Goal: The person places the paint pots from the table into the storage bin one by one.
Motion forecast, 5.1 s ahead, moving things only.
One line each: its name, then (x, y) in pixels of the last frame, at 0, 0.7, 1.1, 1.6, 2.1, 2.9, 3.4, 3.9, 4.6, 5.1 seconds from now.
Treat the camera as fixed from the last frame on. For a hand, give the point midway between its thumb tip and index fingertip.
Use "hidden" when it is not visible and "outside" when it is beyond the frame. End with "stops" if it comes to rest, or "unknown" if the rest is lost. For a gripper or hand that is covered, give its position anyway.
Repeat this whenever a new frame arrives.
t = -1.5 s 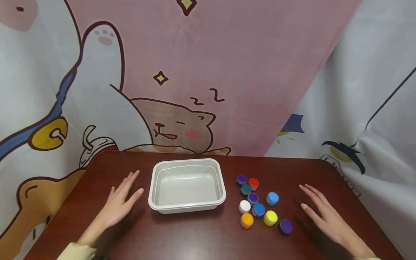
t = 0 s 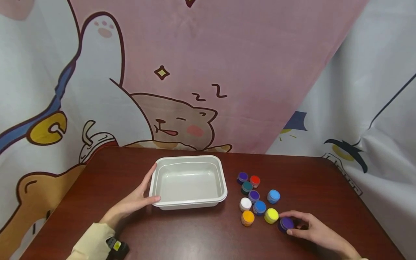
purple paint pot: (286, 225) (289, 209) (279, 201) (257, 194) (237, 191) (203, 186) (180, 188) (169, 189) (167, 196) (169, 194)
right hand: (288, 223) (291, 206) (282, 199) (259, 192) (238, 189) (204, 185) (180, 189) (170, 191) (172, 196) (181, 191)

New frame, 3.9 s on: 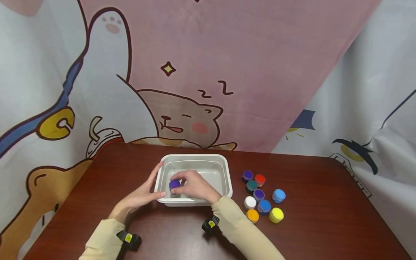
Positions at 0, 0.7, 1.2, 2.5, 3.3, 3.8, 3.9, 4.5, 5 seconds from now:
light blue paint pot: (278, 196) (278, 196) (278, 196) (278, 196) (278, 196) (278, 195) (277, 195) (278, 193) (273, 184)
right hand: (175, 188) (176, 193) (186, 188) (264, 180) (286, 191) (284, 192) (283, 192) (284, 192) (281, 184)

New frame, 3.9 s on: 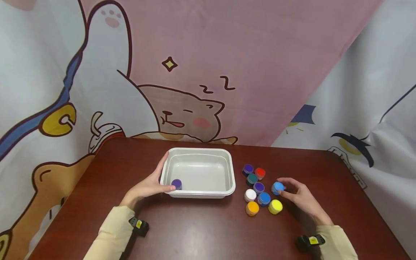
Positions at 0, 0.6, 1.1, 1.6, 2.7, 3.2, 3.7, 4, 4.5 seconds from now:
light blue paint pot: (278, 188) (278, 187) (275, 180) (261, 171) (214, 168) (194, 176) (190, 179) (191, 182) (194, 185)
right hand: (283, 185) (284, 185) (281, 178) (267, 169) (218, 166) (197, 174) (192, 179) (193, 181) (196, 186)

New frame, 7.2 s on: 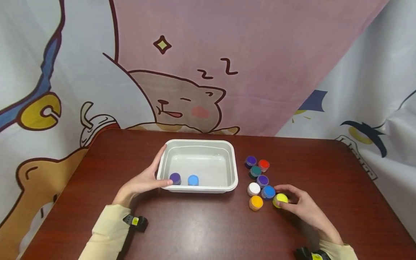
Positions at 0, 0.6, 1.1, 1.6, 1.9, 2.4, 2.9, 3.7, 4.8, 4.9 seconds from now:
yellow paint pot: (280, 201) (287, 194) (278, 180) (253, 175) (239, 174) (219, 176) (205, 175) (203, 181) stops
right hand: (280, 195) (288, 190) (280, 176) (255, 172) (238, 173) (217, 175) (205, 175) (203, 182) (226, 167) (232, 164)

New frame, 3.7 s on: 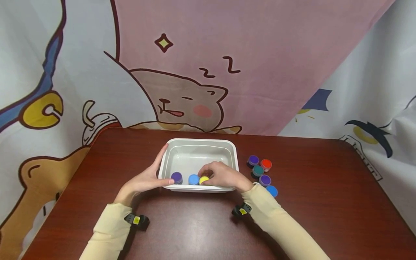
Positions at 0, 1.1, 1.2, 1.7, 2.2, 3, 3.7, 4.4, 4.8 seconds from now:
red paint pot: (266, 165) (266, 165) (266, 165) (266, 165) (266, 165) (266, 165) (269, 158) (252, 158) (235, 164)
right hand: (205, 182) (227, 166) (233, 164) (257, 162) (268, 163) (269, 163) (275, 156) (256, 157) (240, 162)

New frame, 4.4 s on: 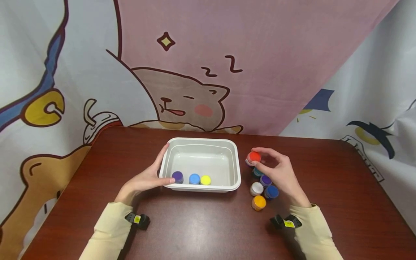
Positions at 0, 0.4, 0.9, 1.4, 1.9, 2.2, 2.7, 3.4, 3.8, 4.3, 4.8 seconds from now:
red paint pot: (254, 158) (237, 163) (221, 169) (216, 176) (217, 181) stops
right hand: (258, 157) (242, 162) (224, 169) (218, 176) (219, 181) (220, 181) (231, 173) (260, 174) (266, 185) (265, 200) (262, 205)

